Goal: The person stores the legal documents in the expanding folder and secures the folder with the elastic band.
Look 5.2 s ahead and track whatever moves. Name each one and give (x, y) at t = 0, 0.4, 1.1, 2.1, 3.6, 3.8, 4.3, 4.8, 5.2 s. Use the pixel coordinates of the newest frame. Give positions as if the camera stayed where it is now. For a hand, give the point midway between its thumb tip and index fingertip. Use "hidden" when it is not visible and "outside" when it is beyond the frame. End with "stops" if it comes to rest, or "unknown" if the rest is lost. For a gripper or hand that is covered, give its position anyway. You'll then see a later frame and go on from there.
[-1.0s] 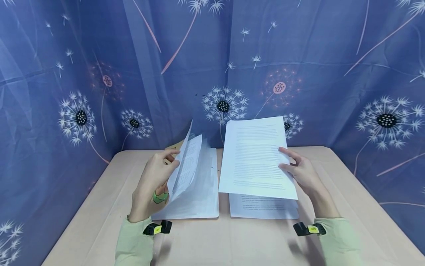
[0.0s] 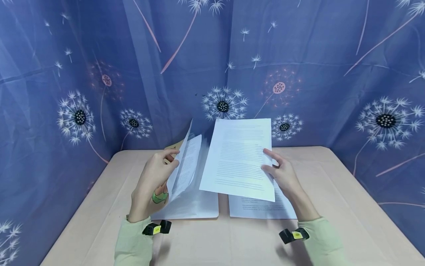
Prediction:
printed white document: (240, 159) (235, 163) (224, 166) (210, 165) (197, 168) (196, 168) (195, 170) (194, 173) (194, 174)
right hand: (265, 157) (260, 160) (249, 161) (232, 157) (207, 163) (204, 164) (200, 166) (196, 169) (196, 172)

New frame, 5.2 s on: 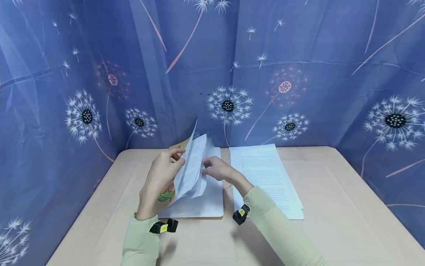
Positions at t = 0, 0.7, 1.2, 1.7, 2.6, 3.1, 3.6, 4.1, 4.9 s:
right hand: (201, 171) (201, 176) (203, 172) (214, 168) (238, 175) (254, 176) (265, 174) (272, 172) (281, 171)

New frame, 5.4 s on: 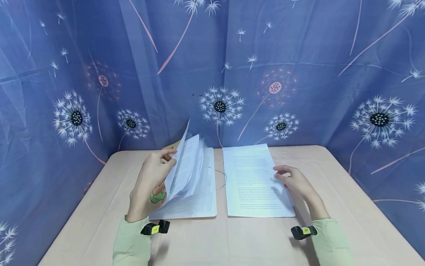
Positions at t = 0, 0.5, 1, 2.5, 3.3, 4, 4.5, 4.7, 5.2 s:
printed white document: (254, 179) (254, 179) (255, 179) (259, 179) (263, 175) (266, 175) (268, 180) (268, 178) (265, 171)
right hand: (276, 171) (280, 177) (281, 182) (284, 179) (286, 170) (290, 167) (288, 169) (289, 167) (290, 161)

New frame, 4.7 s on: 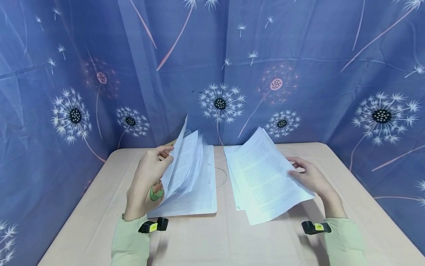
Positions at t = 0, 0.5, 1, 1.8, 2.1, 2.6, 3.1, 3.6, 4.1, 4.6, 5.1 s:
printed white document: (269, 176) (266, 169) (267, 159) (265, 155) (263, 152) (254, 153) (245, 157) (242, 157) (238, 161) (232, 164) (228, 166)
right hand: (289, 165) (291, 159) (295, 153) (291, 154) (289, 151) (280, 151) (271, 153) (267, 155) (263, 158) (258, 160) (254, 162)

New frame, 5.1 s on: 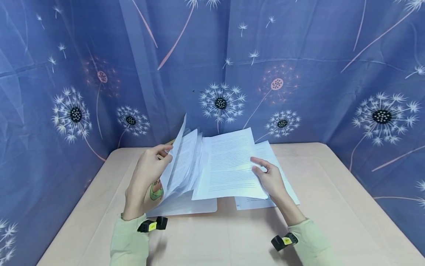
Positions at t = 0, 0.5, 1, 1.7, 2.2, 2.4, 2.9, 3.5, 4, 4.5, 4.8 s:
printed white document: (228, 166) (224, 167) (220, 167) (210, 166) (207, 166) (206, 167) (203, 168) (199, 171) stops
right hand: (255, 162) (251, 164) (244, 163) (228, 161) (220, 162) (217, 163) (209, 168) (201, 170) (199, 171) (202, 168) (211, 167)

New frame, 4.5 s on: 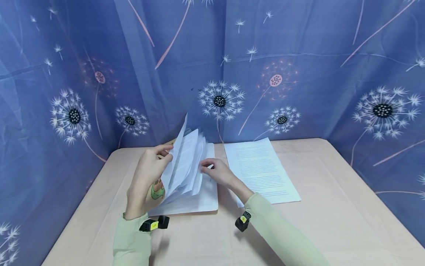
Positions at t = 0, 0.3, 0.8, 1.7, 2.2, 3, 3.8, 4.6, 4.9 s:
right hand: (202, 167) (211, 166) (233, 169) (256, 170) (263, 171) (275, 166) (282, 168) (285, 175) (285, 177)

